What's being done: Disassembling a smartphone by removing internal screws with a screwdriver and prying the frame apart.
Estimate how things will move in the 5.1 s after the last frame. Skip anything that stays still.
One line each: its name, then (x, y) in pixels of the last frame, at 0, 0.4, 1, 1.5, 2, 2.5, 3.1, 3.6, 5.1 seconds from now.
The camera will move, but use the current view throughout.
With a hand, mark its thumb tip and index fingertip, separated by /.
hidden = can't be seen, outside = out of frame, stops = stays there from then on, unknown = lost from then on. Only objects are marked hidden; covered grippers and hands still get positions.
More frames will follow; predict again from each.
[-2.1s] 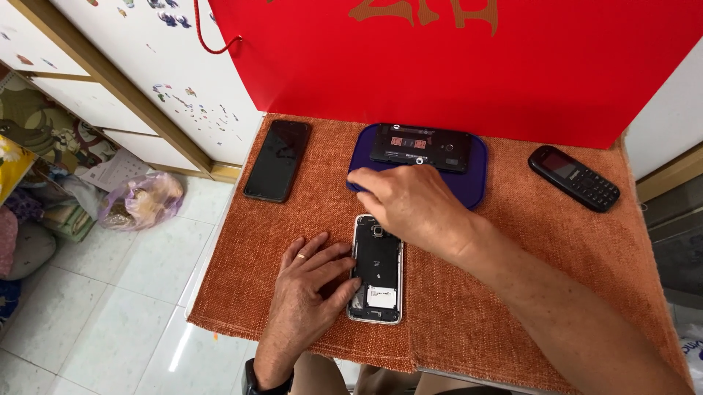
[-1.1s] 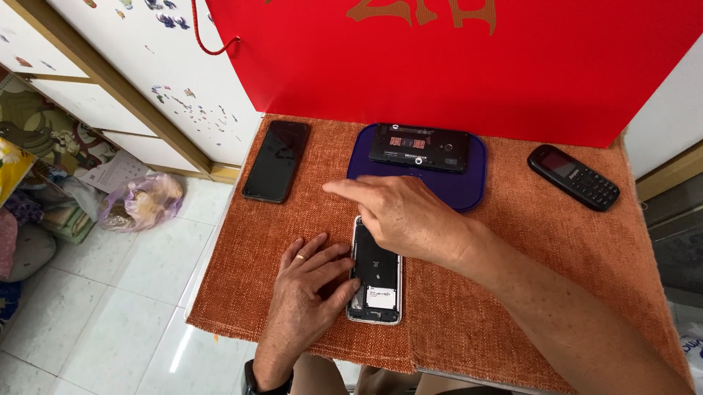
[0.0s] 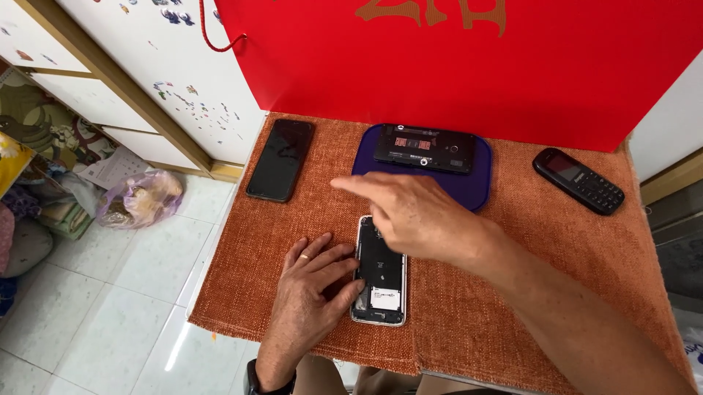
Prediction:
right hand: (374, 207)/(333, 180) (373, 192)/(345, 172) (363, 194)/(358, 178) (361, 196)/(359, 180) (363, 191)/(359, 177) (373, 197)/(342, 179) (377, 208)/(334, 183) (374, 205)/(336, 179) (363, 203)/(349, 179)

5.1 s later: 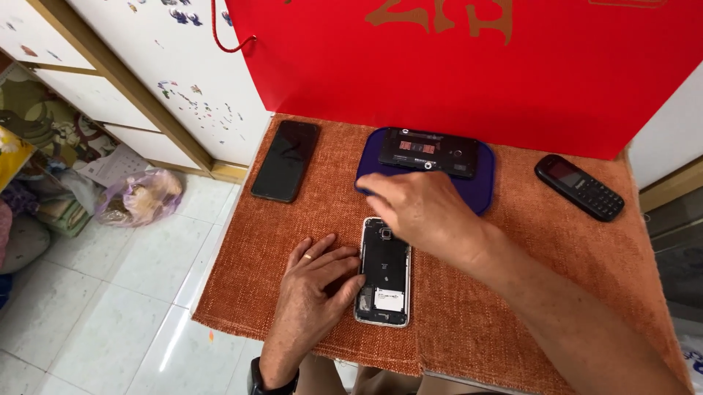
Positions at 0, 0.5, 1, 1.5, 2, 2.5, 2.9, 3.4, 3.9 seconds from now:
right hand: (369, 203)/(356, 179) (374, 190)/(364, 176) (379, 199)/(348, 176) (379, 211)/(339, 184) (379, 212)/(339, 187) (375, 204)/(346, 178) (375, 207)/(342, 184) (373, 202)/(346, 181) (371, 201)/(356, 185)

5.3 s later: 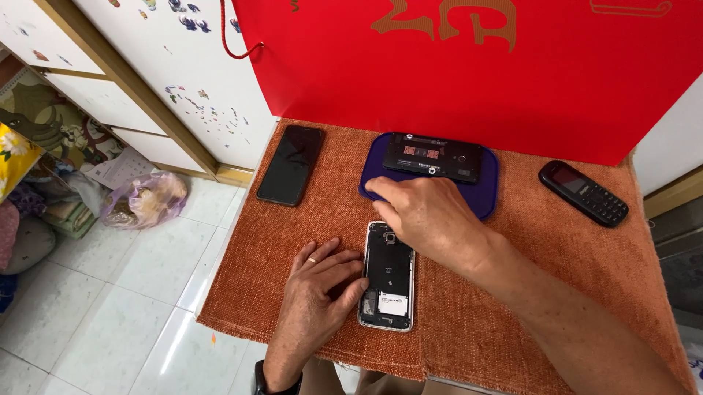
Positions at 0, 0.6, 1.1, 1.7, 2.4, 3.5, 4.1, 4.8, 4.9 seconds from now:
right hand: (377, 203)/(369, 185) (382, 219)/(347, 195) (381, 215)/(345, 195) (374, 212)/(360, 186) (389, 211)/(361, 201) (383, 205)/(344, 193) (375, 206)/(355, 184) (378, 221)/(336, 192) (372, 209)/(348, 189)

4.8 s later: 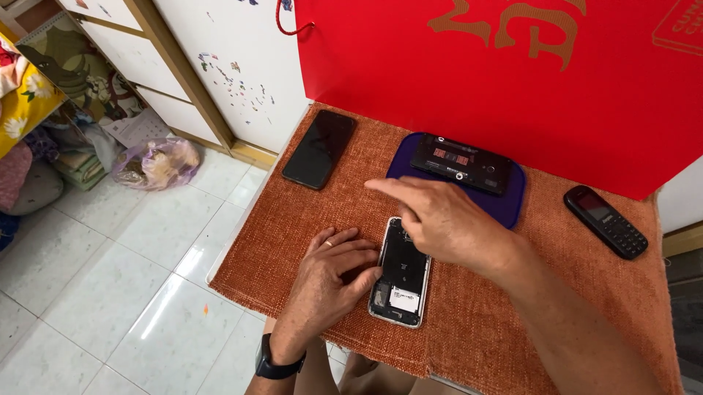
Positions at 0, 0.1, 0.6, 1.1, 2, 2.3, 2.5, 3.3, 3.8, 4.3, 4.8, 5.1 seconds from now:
gold precision screwdriver: hidden hidden hidden hidden hidden (421, 210) (424, 200) (575, 322) (562, 300) (518, 208) (512, 212) (473, 224)
white-framed smartphone with exposed back: (401, 271) (401, 270) (403, 271) (402, 271) (403, 271) (401, 269) (400, 268) (416, 277) stops
left hand: (382, 271)/(380, 258) (382, 271)/(380, 258) (382, 271)/(382, 258) (381, 270)/(381, 256) (381, 268)/(378, 256) (380, 266)/(375, 257) (379, 266)/(373, 256) (399, 292)/(391, 273) (406, 332)/(410, 281) (408, 329)/(401, 290) (396, 297)/(393, 279) (403, 297)/(402, 276)
right hand: (403, 215)/(366, 180) (400, 202)/(379, 179) (412, 203)/(382, 166) (398, 204)/(380, 181) (410, 204)/(390, 180) (412, 204)/(390, 174) (408, 209)/(395, 173) (599, 317)/(595, 292) (574, 299)/(581, 273) (520, 203)/(544, 176) (513, 209)/(538, 181) (470, 223)/(488, 186)

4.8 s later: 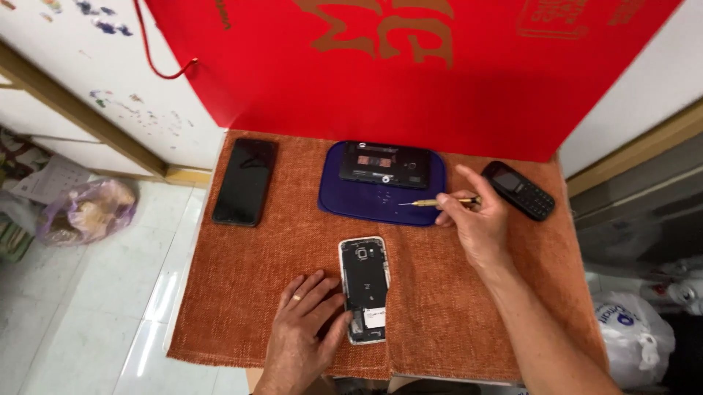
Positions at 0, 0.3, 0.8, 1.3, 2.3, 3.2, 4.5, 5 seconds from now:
gold precision screwdriver: (439, 202) (404, 229) (363, 239) (365, 239) (342, 241) (357, 269) (330, 265) (336, 257)
left hand: (350, 314)/(345, 296) (355, 316)/(350, 295) (355, 319)/(349, 299) (354, 318)/(348, 300) (351, 321)/(347, 303) (331, 312)/(340, 303) (346, 317)/(342, 305) (351, 316)/(337, 277)
right hand: (439, 201)/(456, 167) (401, 229)/(409, 190) (359, 224)/(349, 206) (364, 223)/(353, 205) (341, 240)/(305, 208) (355, 264)/(337, 231) (330, 262)/(301, 234) (336, 261)/(304, 229)

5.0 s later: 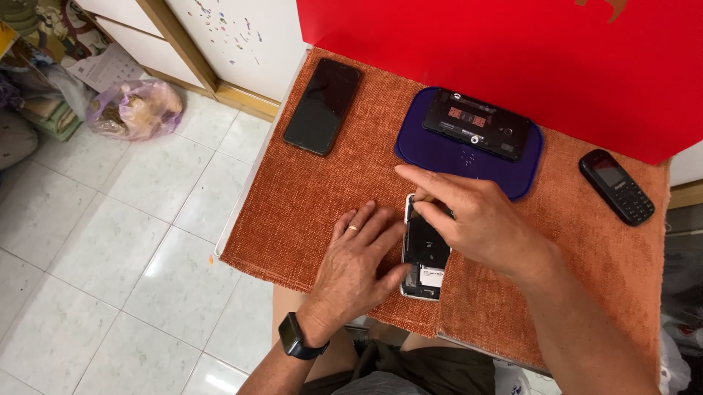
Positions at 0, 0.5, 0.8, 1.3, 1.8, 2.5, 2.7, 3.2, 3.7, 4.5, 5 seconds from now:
gold precision screwdriver: (421, 202) (442, 204) (439, 204) (434, 208) (433, 207) (429, 208) (429, 207) hidden hidden hidden hidden
right hand: (417, 207)/(396, 164) (436, 209)/(429, 165) (433, 207)/(427, 165) (429, 207)/(418, 169) (429, 206)/(413, 170) (427, 210)/(408, 172) (426, 209)/(408, 172) (406, 202)/(395, 178) (403, 198)/(399, 177) (415, 215)/(377, 196) (410, 197)/(397, 177)

